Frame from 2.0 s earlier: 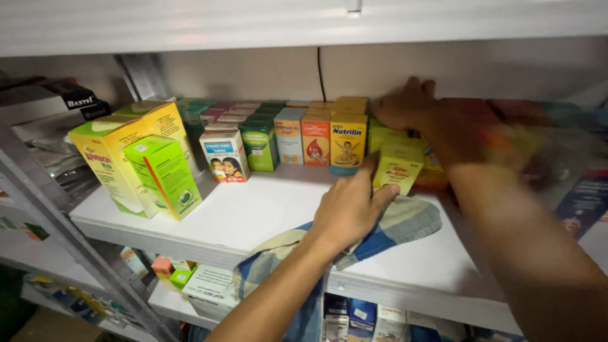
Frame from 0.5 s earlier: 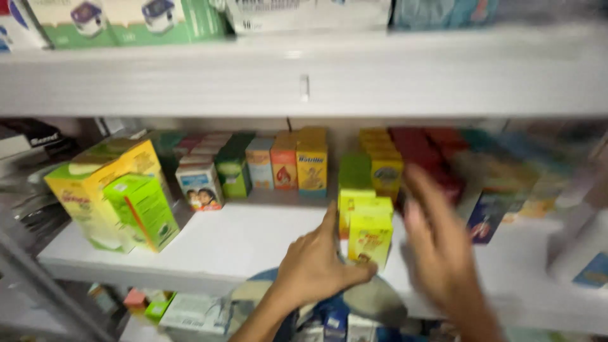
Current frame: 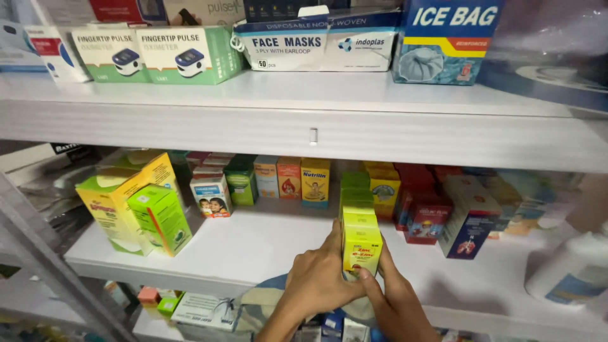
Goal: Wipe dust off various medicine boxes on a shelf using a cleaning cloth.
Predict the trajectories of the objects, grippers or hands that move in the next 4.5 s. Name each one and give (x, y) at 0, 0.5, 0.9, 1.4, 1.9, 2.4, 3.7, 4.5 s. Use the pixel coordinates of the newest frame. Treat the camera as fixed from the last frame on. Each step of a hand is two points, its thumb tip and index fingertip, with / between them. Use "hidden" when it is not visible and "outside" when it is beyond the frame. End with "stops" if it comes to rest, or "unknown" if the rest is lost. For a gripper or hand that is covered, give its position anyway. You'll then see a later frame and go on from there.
blue and grey checked cloth: (271, 302) outside outside (424, 318) (363, 271) (350, 286) (281, 263) (267, 255)
yellow-green E-Zinc box: (362, 253) (361, 248) (361, 248) (361, 248) (361, 248) (347, 247) (278, 232) (287, 244)
left hand: (363, 284)/(333, 218) (347, 338)/(350, 336) outside/(380, 337) (331, 245)/(335, 242) (342, 251)/(320, 221) (345, 254)/(326, 236) (269, 240)/(270, 208) (283, 266)/(282, 241)
right hand: (361, 273)/(376, 233) outside/(375, 319) outside/(437, 335) (431, 332)/(454, 308) (380, 286)/(393, 264) (364, 298)/(373, 279) (285, 282)/(315, 259) (291, 272)/(288, 260)

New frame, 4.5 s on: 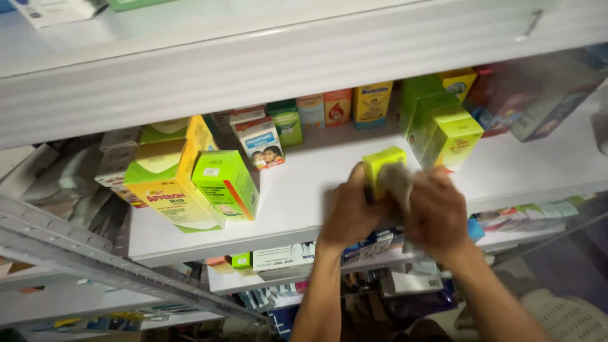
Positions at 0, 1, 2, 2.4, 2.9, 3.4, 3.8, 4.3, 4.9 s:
blue and grey checked cloth: (399, 188) (436, 190) (420, 167) (422, 155) (410, 158) (415, 156) (402, 156) (410, 146) (406, 190)
yellow-green E-Zinc box: (384, 171) (389, 169) (384, 164) (387, 164) (384, 163) (386, 164) (383, 170) (385, 162) (383, 157)
left hand: (394, 194)/(379, 169) (392, 183)/(378, 162) (397, 177)/(373, 171) (400, 175)/(373, 168) (398, 178)/(371, 168) (400, 177)/(371, 165) (400, 180)/(374, 167) (398, 177)/(372, 162) (385, 158)/(359, 139)
right hand: (405, 198)/(402, 186) (423, 197)/(421, 185) (423, 179)/(417, 153) (424, 179)/(418, 158) (420, 177)/(412, 155) (423, 174)/(414, 160) (418, 169)/(408, 151) (412, 168)/(408, 152) (407, 198)/(405, 175)

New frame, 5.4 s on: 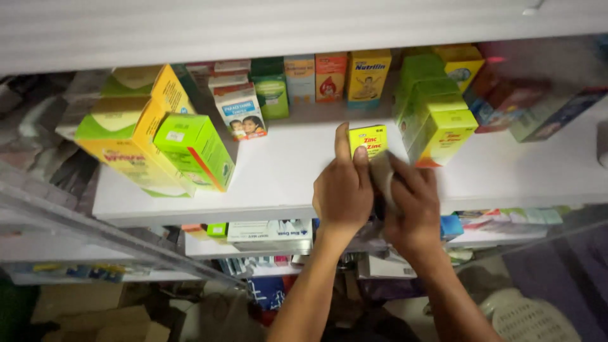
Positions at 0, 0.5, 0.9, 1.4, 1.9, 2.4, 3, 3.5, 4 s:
blue and grey checked cloth: (383, 185) (398, 187) (411, 205) (411, 202) (410, 188) (391, 194) (397, 206) (401, 198) (403, 196)
yellow-green E-Zinc box: (369, 146) (376, 147) (385, 156) (385, 158) (382, 150) (362, 156) (368, 151) (376, 148) (378, 148)
left hand: (360, 147)/(343, 121) (368, 147)/(344, 123) (374, 150)/(350, 126) (373, 149)/(351, 124) (381, 183)/(355, 117) (368, 185)/(341, 121) (376, 185)/(345, 118) (381, 182)/(348, 114) (391, 190)/(356, 108)
right hand: (395, 196)/(387, 173) (404, 185)/(406, 170) (413, 191)/(410, 170) (413, 189)/(407, 172) (412, 181)/(406, 164) (398, 184)/(393, 162) (403, 189)/(396, 175) (414, 193)/(403, 174) (410, 186)/(398, 165)

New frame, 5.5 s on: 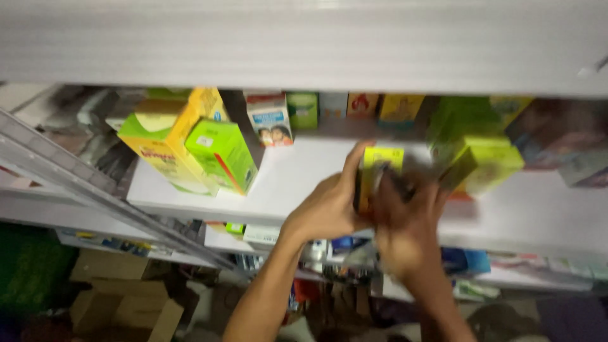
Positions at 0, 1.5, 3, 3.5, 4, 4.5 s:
blue and grey checked cloth: (394, 190) (391, 191) (382, 206) (376, 204) (379, 168) (379, 189)
yellow-green E-Zinc box: (380, 176) (372, 176) stops
left hand: (367, 221)/(365, 137) (372, 222)/(360, 134) (369, 214)/(353, 134) (368, 210)/(352, 130) (363, 214)/(353, 134) (366, 216)/(355, 135)
right hand: (376, 211)/(373, 180) (380, 209)/(372, 186) (382, 221)/(373, 201) (385, 215)/(373, 191) (378, 197)/(368, 169) (375, 201)/(367, 179)

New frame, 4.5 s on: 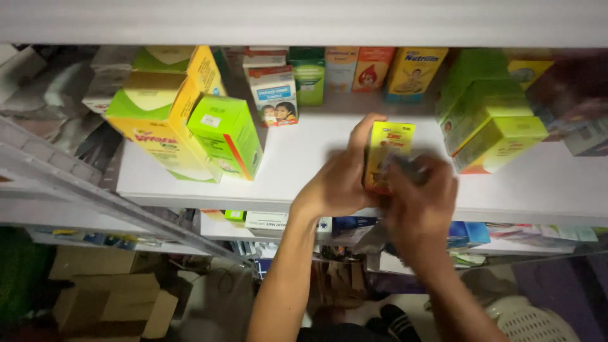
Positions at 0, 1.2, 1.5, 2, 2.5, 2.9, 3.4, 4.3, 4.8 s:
blue and grey checked cloth: (401, 171) (409, 180) (402, 174) (400, 190) (389, 185) (399, 187) (403, 173) (419, 198) (412, 191)
yellow-green E-Zinc box: (389, 157) (389, 161) (386, 158) (388, 156) (391, 156) (388, 162) (387, 162) (393, 174) (401, 163)
left hand: (386, 199)/(375, 113) (393, 202)/(376, 117) (392, 208)/(373, 119) (389, 201)/(369, 116) (389, 206)/(376, 117) (392, 206)/(374, 118) (387, 206)/(370, 119) (393, 220)/(385, 118) (381, 200)/(390, 117)
right hand: (395, 183)/(388, 161) (413, 207)/(402, 177) (408, 200)/(395, 170) (399, 197)/(390, 174) (397, 197)/(382, 175) (404, 196)/(390, 179) (407, 185)/(391, 168) (402, 197)/(416, 183) (400, 188)/(419, 184)

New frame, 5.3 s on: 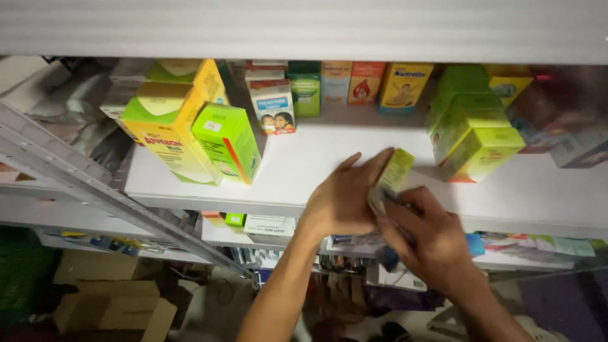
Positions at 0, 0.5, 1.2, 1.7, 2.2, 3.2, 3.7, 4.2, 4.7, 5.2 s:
blue and grey checked cloth: (391, 217) (409, 216) (403, 220) (389, 217) (393, 231) (381, 209) (395, 236) (400, 234) (407, 222) (408, 219)
left hand: (387, 221)/(388, 144) (390, 221)/(394, 159) (389, 221)/(388, 159) (387, 221)/(389, 163) (386, 224)/(390, 168) (380, 216)/(385, 162) (383, 222)/(388, 165) (384, 222)/(385, 167) (391, 212)/(391, 161) (375, 172)/(388, 152)
right hand: (395, 211)/(396, 198) (409, 195)/(407, 186) (401, 191)/(404, 192) (395, 207)/(394, 202) (391, 208)/(396, 205) (392, 205)/(395, 207) (400, 189)/(398, 189) (400, 196)/(399, 197) (420, 177)/(414, 177) (426, 196)/(424, 184)

